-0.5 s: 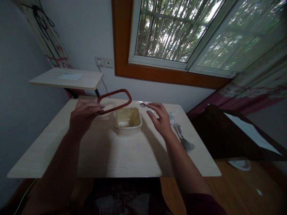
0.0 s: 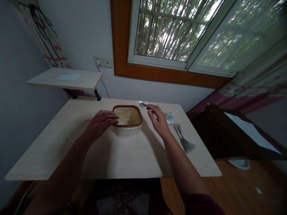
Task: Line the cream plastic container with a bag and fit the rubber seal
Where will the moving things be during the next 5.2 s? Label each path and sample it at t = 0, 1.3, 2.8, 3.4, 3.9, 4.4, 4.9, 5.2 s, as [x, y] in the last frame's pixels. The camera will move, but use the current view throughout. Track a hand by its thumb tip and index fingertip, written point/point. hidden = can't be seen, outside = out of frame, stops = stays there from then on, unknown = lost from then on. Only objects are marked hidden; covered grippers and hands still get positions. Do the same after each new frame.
red-brown rubber seal: [127, 116] [127, 117] [133, 107] [129, 110] [127, 114] [126, 117] stops
left hand: [115, 124]/[119, 122] [115, 129]/[120, 126] [114, 118]/[115, 111] [118, 117]/[120, 113] [112, 114]/[116, 110] [112, 117]/[116, 110] stops
right hand: [149, 112]/[146, 106] [139, 116]/[135, 109] [140, 120]/[135, 114] [135, 125]/[131, 118] [140, 123]/[135, 119] [137, 128]/[133, 124] [136, 131]/[131, 124] [137, 130]/[135, 123]

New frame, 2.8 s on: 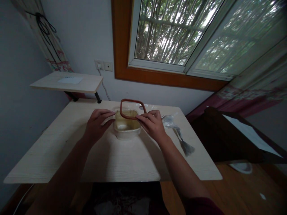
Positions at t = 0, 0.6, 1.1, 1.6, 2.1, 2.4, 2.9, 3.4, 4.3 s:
red-brown rubber seal: [133, 110] [129, 113] [127, 117] [126, 119] [125, 120] [126, 120] [127, 120] stops
left hand: [114, 120]/[115, 113] [118, 119]/[120, 115] [113, 116]/[117, 113] [112, 119]/[116, 113] [113, 118]/[116, 111] [114, 118]/[116, 112] [116, 119]/[118, 114] [117, 123]/[119, 118] [121, 133]/[124, 131]
right hand: [139, 122]/[135, 116] [134, 127]/[131, 121] [140, 126]/[135, 121] [136, 130]/[132, 126] [135, 133]/[131, 127] [136, 132]/[135, 126] [137, 131]/[136, 128] [137, 132]/[136, 126] [140, 132]/[140, 128]

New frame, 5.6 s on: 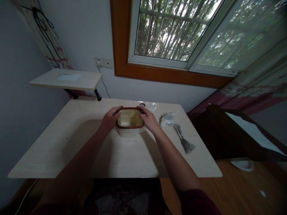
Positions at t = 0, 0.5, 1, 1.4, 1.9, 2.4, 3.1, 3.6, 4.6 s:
left hand: [120, 113]/[123, 107] [120, 113]/[123, 107] [120, 118]/[123, 113] [120, 128]/[123, 125] [118, 117]/[123, 112] [118, 115]/[123, 110] [123, 122]/[121, 126] [116, 111]/[115, 112] [119, 118]/[117, 120]
right hand: [141, 115]/[136, 107] [141, 116]/[136, 107] [141, 114]/[138, 108] [140, 114]/[137, 108] [141, 114]/[136, 105] [141, 114]/[135, 105] [141, 115]/[136, 105] [142, 116]/[138, 106] [141, 115]/[143, 119]

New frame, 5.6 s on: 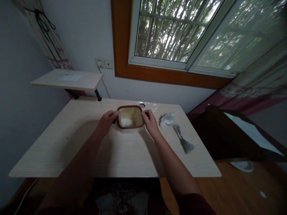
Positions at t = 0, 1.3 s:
left hand: [119, 112]/[117, 118] [120, 118]/[122, 114]
right hand: [142, 113]/[142, 114] [138, 127]/[139, 115]

